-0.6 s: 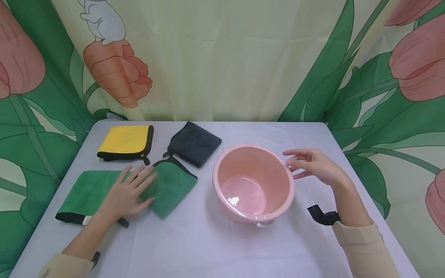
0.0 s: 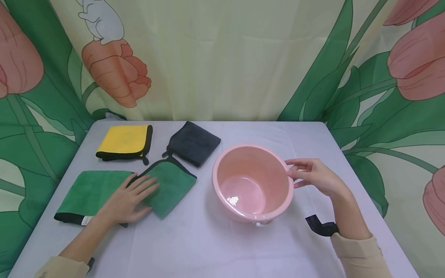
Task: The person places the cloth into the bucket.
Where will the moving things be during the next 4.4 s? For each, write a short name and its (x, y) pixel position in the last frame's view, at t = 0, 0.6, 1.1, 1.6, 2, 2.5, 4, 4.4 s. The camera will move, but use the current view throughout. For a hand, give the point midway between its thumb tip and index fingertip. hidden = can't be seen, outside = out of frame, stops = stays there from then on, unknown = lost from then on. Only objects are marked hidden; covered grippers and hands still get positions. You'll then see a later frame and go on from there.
green cloth with black trim: (165, 186) (165, 186) (165, 186) (164, 183) (164, 183) (164, 177) (211, 148) (235, 160)
left hand: (156, 197) (163, 197) (164, 198) (167, 191) (169, 187) (173, 175) (221, 147) (244, 160)

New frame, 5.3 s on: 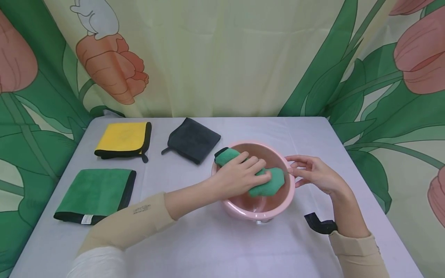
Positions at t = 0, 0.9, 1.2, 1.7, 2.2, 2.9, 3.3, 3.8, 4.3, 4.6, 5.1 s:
green cloth with black trim: (251, 173) (251, 174) (251, 176) (248, 181) (248, 182) stops
left hand: (265, 177) (266, 178) (267, 178) (263, 185) (263, 187) (250, 177) (224, 159) (167, 155) (125, 171) (118, 180) (122, 194)

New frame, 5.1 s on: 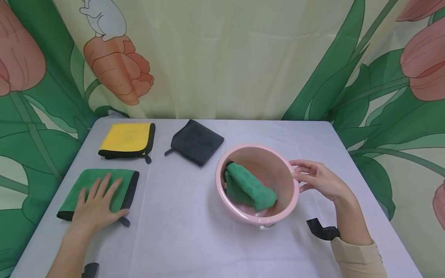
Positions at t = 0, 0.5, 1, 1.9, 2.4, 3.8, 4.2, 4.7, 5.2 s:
green cloth with black trim: (99, 195) (99, 195) (97, 192) (95, 191) (97, 187) (159, 141) (187, 139) (218, 144) (242, 158)
left hand: (126, 194) (124, 198) (118, 195) (112, 189) (115, 185) (165, 143) (196, 144) (226, 149) (252, 166)

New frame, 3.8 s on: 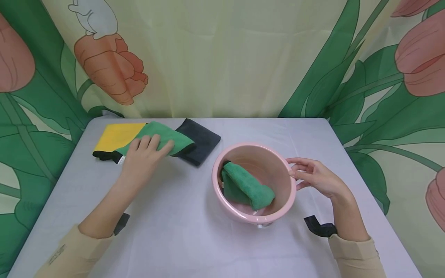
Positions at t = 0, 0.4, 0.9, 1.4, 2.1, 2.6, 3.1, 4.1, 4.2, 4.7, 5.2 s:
green cloth with black trim: (154, 142) (182, 140) (213, 145) (238, 159) (252, 174) (255, 174) (254, 176) (249, 183) stops
left hand: (160, 145) (191, 144) (222, 150) (248, 166) (269, 188) (269, 190) (268, 192) (261, 206) (262, 206) (267, 185) (224, 135)

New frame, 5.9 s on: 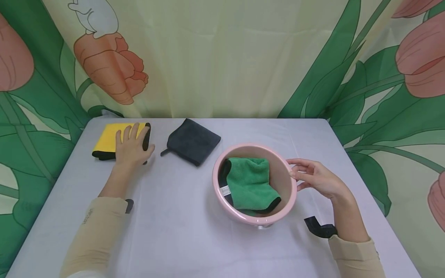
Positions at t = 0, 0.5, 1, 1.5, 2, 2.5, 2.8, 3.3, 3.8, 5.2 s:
yellow cloth with black trim: (122, 141) (122, 141) (122, 141) (122, 141) (122, 140) (122, 139) (122, 139) (122, 138) (125, 137) (181, 125)
left hand: (151, 135) (125, 143) (116, 145) (113, 150) (116, 150) (117, 149) (117, 149) (116, 146) (115, 133) (165, 116)

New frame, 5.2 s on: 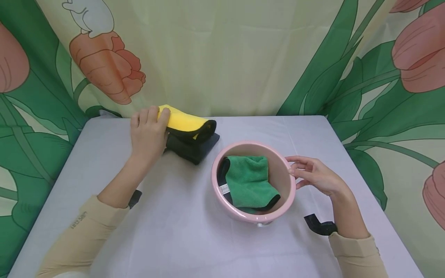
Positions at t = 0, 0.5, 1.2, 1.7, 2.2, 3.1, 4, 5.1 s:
yellow cloth with black trim: (179, 125) (215, 139) (252, 170) (259, 177) (254, 178) (251, 182) stops
left hand: (164, 116) (198, 128) (239, 157) (252, 169) (251, 179) (247, 189) (234, 155) (186, 139)

